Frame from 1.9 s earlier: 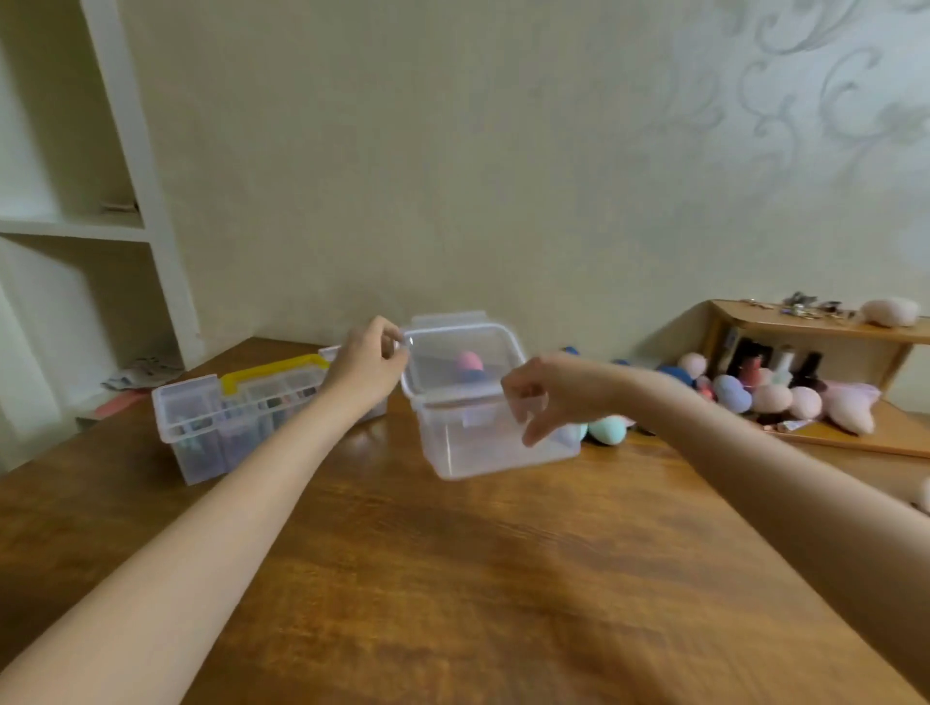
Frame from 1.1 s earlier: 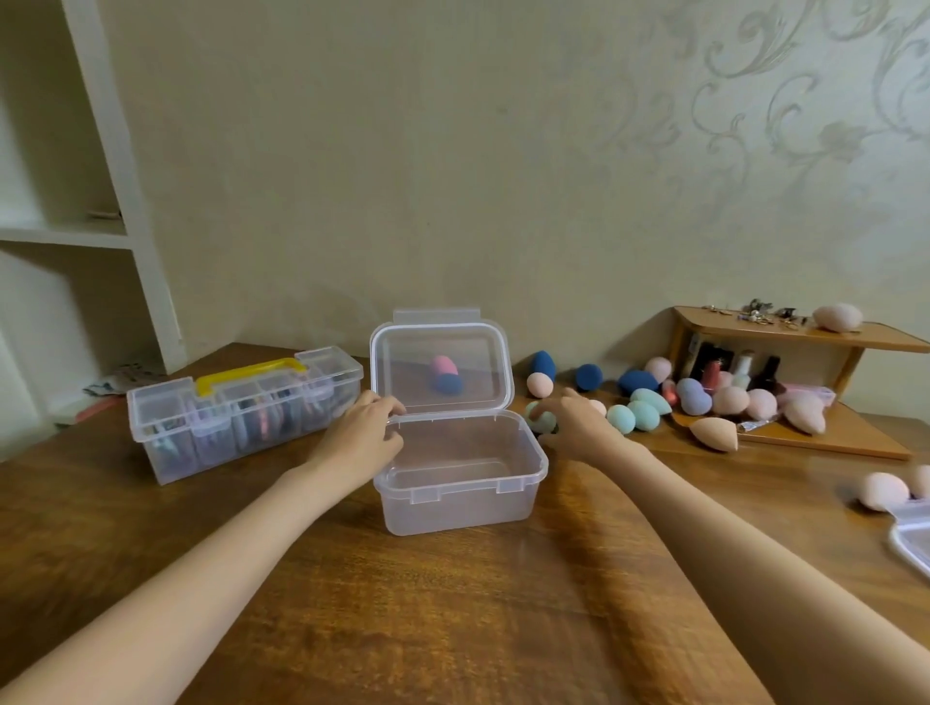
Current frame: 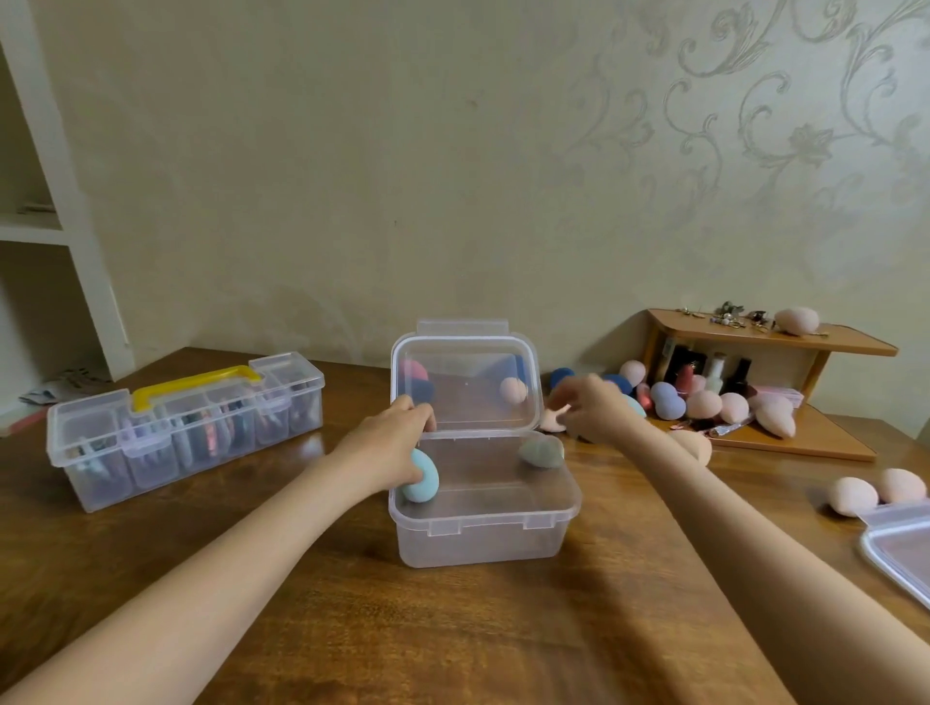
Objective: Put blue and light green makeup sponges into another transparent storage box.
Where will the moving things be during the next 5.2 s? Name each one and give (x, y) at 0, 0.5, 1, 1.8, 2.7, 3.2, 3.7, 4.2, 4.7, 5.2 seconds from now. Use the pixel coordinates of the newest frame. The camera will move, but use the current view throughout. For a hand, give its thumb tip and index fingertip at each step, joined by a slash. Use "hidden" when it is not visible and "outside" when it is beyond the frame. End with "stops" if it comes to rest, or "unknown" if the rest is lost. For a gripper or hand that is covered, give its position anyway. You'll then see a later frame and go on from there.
light green makeup sponge: (420, 477) (423, 478) (446, 479) (457, 480) (458, 486) (472, 488) (471, 492) stops
light green makeup sponge: (542, 451) (537, 378) (480, 477) (499, 476) (494, 477) (507, 484) stops
light green makeup sponge: (595, 427) (595, 427) (595, 427) (578, 369) (523, 477) (541, 482) stops
light green makeup sponge: (618, 420) (618, 420) (618, 420) (618, 420) (618, 420) (599, 426) (576, 433) (569, 473) (578, 468) (575, 469)
light green makeup sponge: (634, 407) (634, 407) (634, 407) (634, 407) (634, 407) (634, 407) (634, 407) (634, 407) (617, 400) (630, 365)
left hand: (425, 467)/(436, 430) (435, 467)/(440, 427) (460, 462)/(489, 441) (500, 468)/(491, 461) (501, 456)/(535, 435) (517, 463)/(550, 455) (508, 459)/(545, 447) (509, 450)/(576, 441) (519, 439)/(594, 437) (514, 442)/(588, 439)
right hand: (555, 415)/(545, 405) (535, 381)/(544, 357) (485, 466)/(478, 466) (568, 391)/(588, 367) (518, 478)/(521, 467) (607, 428)/(597, 417) (570, 450)/(579, 419) (568, 463)/(572, 462) (615, 424)/(602, 407) (615, 377)/(613, 351)

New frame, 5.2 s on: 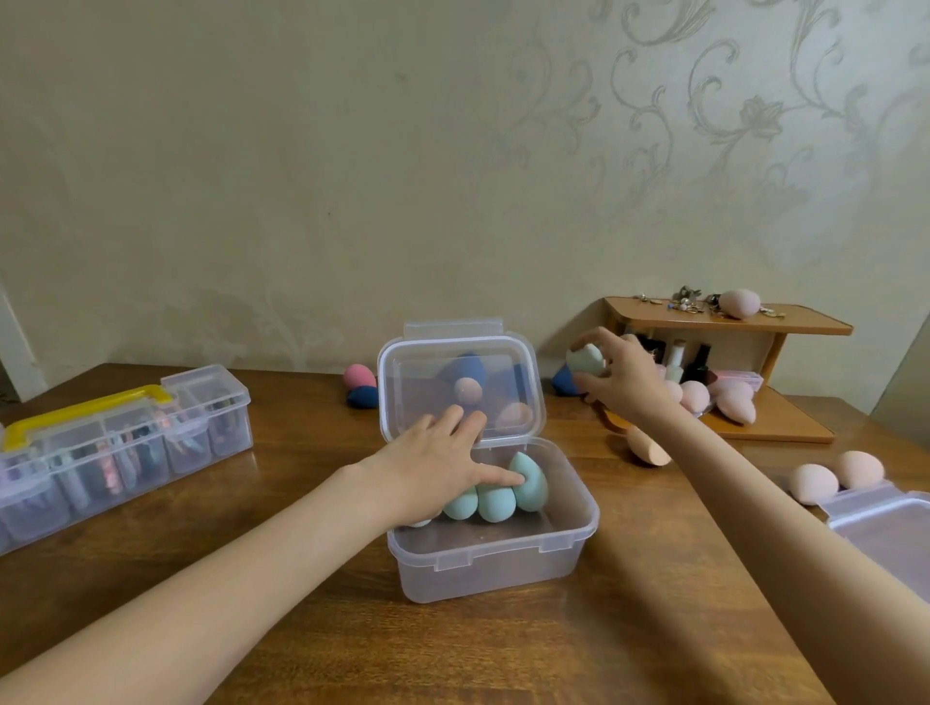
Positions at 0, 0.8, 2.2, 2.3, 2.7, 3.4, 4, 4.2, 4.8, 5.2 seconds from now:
light green makeup sponge: (418, 519) (400, 480) (283, 468) (280, 468) (289, 469) (368, 452) hidden hidden hidden hidden
light green makeup sponge: (461, 501) (429, 468) (308, 461) (302, 462) (312, 466) (390, 448) stops
light green makeup sponge: (527, 481) hidden (446, 433) stops
light green makeup sponge: (586, 360) (408, 527) (285, 506) (278, 507) (287, 512) (366, 495) stops
dark blue makeup sponge: (362, 397) (362, 397) hidden hidden (414, 363) (392, 474) stops
dark blue makeup sponge: (466, 368) (466, 368) (466, 368) (466, 368) (466, 368) (466, 368) (466, 368) (468, 361) (455, 407) (424, 462)
left hand: (462, 455)/(542, 446) (410, 473)/(446, 447) (299, 486)/(323, 440) (295, 485)/(317, 439) (310, 486)/(334, 442) (390, 470)/(413, 434) (402, 457)/(405, 427) (400, 453)/(402, 423) (396, 459)/(404, 415) (396, 460)/(435, 403)
right hand: (571, 374)/(568, 346) (408, 524)/(415, 527) (393, 403)/(367, 396) (373, 411)/(359, 408) (422, 359)/(434, 352) (400, 475)/(410, 468) (505, 363)/(484, 362) (476, 381)/(459, 378) (455, 413)/(458, 398) (432, 465)/(436, 451)

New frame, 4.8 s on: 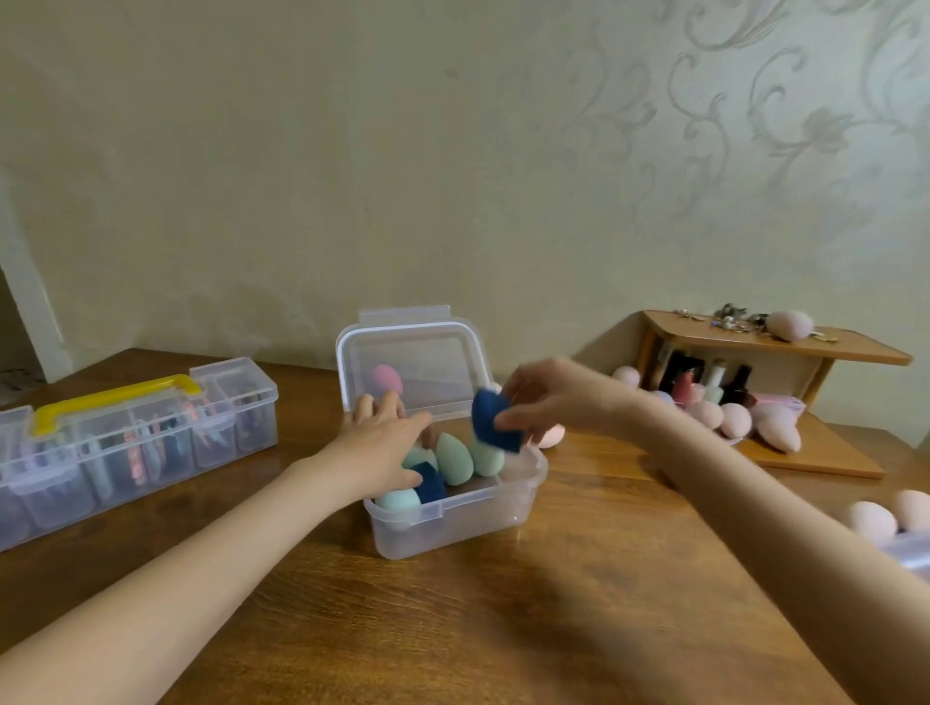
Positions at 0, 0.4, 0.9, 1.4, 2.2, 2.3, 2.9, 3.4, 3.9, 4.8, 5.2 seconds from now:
light green makeup sponge: (397, 503) (401, 508) (420, 504) (424, 499) (435, 511) (435, 511) (435, 511) (435, 511) hidden hidden (456, 447)
dark blue makeup sponge: (427, 484) (431, 486) (450, 482) (453, 474) (560, 492) stops
dark blue makeup sponge: (496, 419) (461, 476) (486, 483) (487, 478) (587, 499) stops
dark blue makeup sponge: (551, 388) (551, 388) (551, 388) (553, 376) (520, 471) (521, 476) (544, 482) (554, 481) hidden hidden hidden
dark blue makeup sponge: (607, 394) (607, 394) (607, 394) (607, 394) (607, 394) (607, 394) (607, 394) (597, 391) (532, 461) (465, 476) (458, 487)
left hand: (425, 467)/(435, 421) (427, 469)/(469, 411) (449, 464)/(496, 446) (449, 462)/(496, 447) (444, 466)/(490, 439) (443, 466)/(490, 440) (460, 460)/(543, 450) (468, 456)/(555, 450) (474, 468)/(525, 422) (435, 462)/(459, 436) (467, 457)/(478, 449)
right hand: (492, 424)/(493, 408) (463, 476)/(468, 462) (565, 363)/(555, 363) (547, 376)/(556, 363) (522, 472)/(519, 451) (525, 477)/(519, 455) (595, 376)/(582, 372) (605, 412)/(592, 394) (530, 449)/(483, 453) (465, 478)/(451, 462) (455, 497)/(463, 487)

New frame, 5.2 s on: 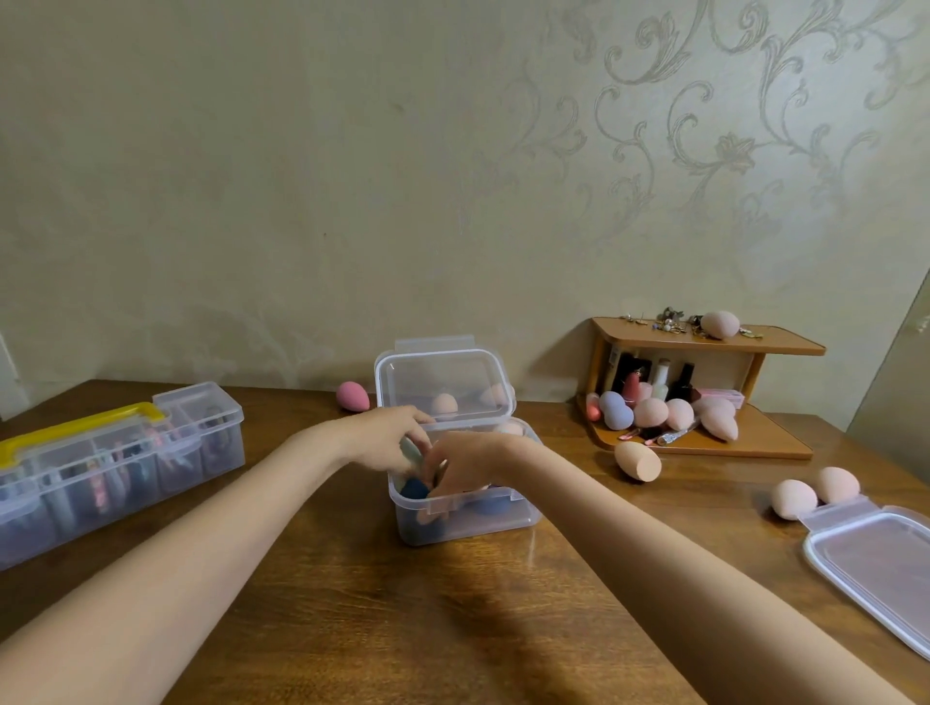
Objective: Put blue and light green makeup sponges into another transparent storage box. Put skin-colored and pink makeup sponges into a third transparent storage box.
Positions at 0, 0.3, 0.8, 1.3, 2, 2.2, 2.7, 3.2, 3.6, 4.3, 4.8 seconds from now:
clear lidded storage box: (462, 480) (462, 480) (462, 480) (462, 480) (462, 480) (462, 480) (462, 480) (462, 480) (502, 499) (462, 518) (232, 508)
light green makeup sponge: (411, 454) (431, 462) hidden hidden hidden hidden hidden (160, 487) stops
dark blue makeup sponge: (416, 491) (445, 504) (445, 504) (445, 504) (445, 504) (445, 504) (445, 504) (445, 504) (445, 504) hidden hidden
lavender gourd-shaped makeup sponge: (616, 411) (616, 411) (611, 403) (573, 383) (511, 486) (510, 515) (193, 538) stops
left hand: (426, 464)/(439, 455) (445, 494)/(464, 450) (477, 508)/(515, 464) (478, 510)/(511, 468) (468, 512)/(502, 454) (468, 514)/(500, 454) (488, 499)/(506, 424) (440, 368)/(412, 373) (407, 358)/(435, 402) (444, 550)/(465, 476) (244, 520)/(219, 470)
right hand: (416, 502)/(425, 493) (467, 450)/(445, 463) (602, 401)/(602, 410) (559, 377)/(573, 366) (504, 491)/(494, 498) (504, 500)/(492, 495) (504, 421)/(500, 416) (558, 358)/(560, 374) (577, 388)/(548, 391) (516, 553)/(484, 456) (304, 554)/(285, 460)

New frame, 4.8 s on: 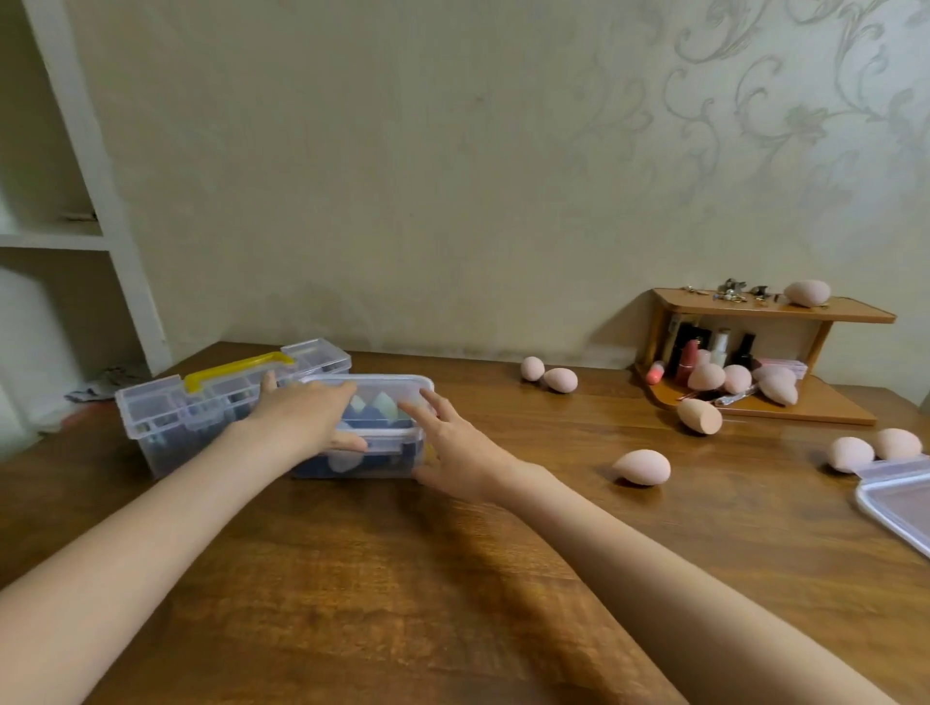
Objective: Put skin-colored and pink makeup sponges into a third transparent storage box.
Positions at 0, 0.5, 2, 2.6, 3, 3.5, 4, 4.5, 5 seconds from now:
clear lidded storage box: (360, 427) (343, 418) stops
second clear lidded storage box: (901, 503) (901, 503) (624, 475) (556, 458) (557, 458) (518, 427) stops
pale pink makeup sponge: (642, 467) (655, 521) (548, 413) (551, 388) (520, 453) (484, 452) (467, 438) (463, 432) (472, 439)
pale pink makeup sponge: (559, 379) (559, 379) (559, 379) (559, 379) (559, 379) (559, 379) (559, 379) (586, 355) (506, 435)
left hand: (370, 435)/(347, 400) (674, 563)/(701, 511) (562, 417)/(561, 389) (498, 420)/(510, 391) (503, 411)/(507, 392) (490, 427)/(504, 397) (458, 410)/(466, 379) (460, 411)/(476, 385) (475, 416)/(502, 386)
right hand: (415, 464)/(397, 394) (756, 510)/(743, 484) (552, 447)/(548, 442) (543, 401)/(551, 385) (525, 464)/(521, 438) (495, 446)/(499, 437) (596, 374)/(578, 371) (577, 344)/(587, 343) (509, 438)/(512, 421)

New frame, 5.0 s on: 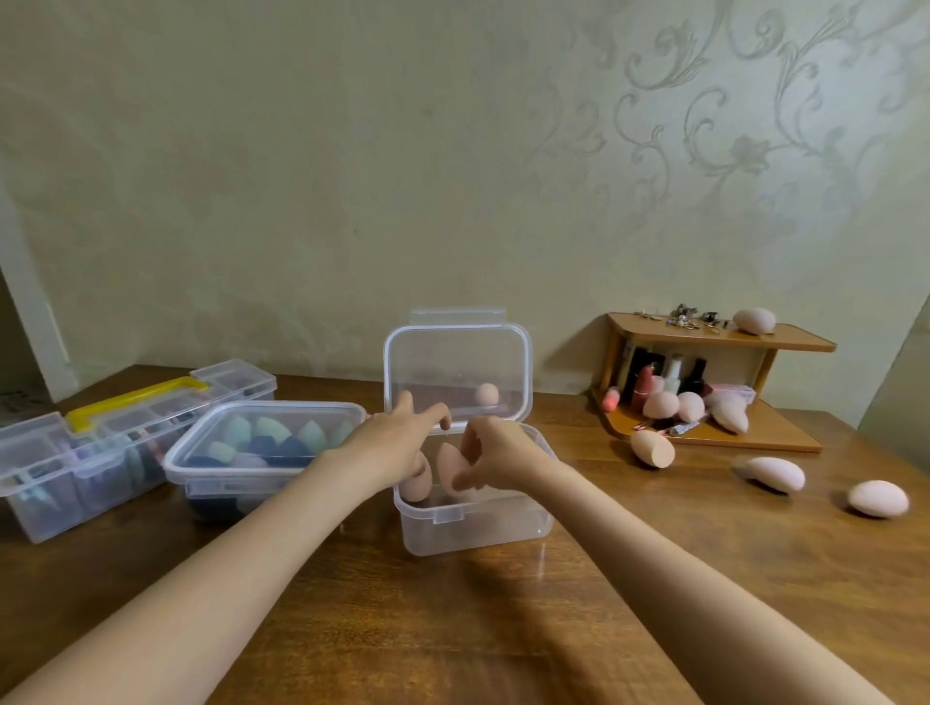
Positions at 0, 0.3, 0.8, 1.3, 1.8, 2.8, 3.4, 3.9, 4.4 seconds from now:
pale pink makeup sponge: (416, 480) (414, 485) (406, 473) (408, 475) (512, 510) (594, 528) (601, 528) (593, 528) (583, 529)
pale pink makeup sponge: (455, 471) (444, 470) (429, 456) (433, 461) (541, 493) (632, 521) (640, 521) (632, 521) (619, 520)
pale pink makeup sponge: (485, 394) (485, 394) (485, 394) (551, 371) (574, 481) (667, 520) (674, 522) (666, 519) (653, 512)
pale pink makeup sponge: (878, 499) (878, 499) (878, 499) (878, 499) (878, 499) outside (866, 457) (771, 532) (727, 522)
left hand: (417, 456)/(449, 421) (426, 444)/(431, 413) (422, 439)/(415, 393) (432, 444)/(423, 402) (547, 469)/(534, 429) (651, 493)/(688, 490) (653, 497)/(683, 496) (637, 499)/(698, 480) (631, 493)/(690, 481)
right hand: (455, 480)/(459, 460) (462, 454)/(453, 454) (500, 406)/(487, 376) (539, 364)/(556, 362) (568, 472)/(588, 472) (853, 519)/(843, 501) (794, 442)/(792, 442) (691, 505)/(698, 486) (759, 428)/(745, 429)

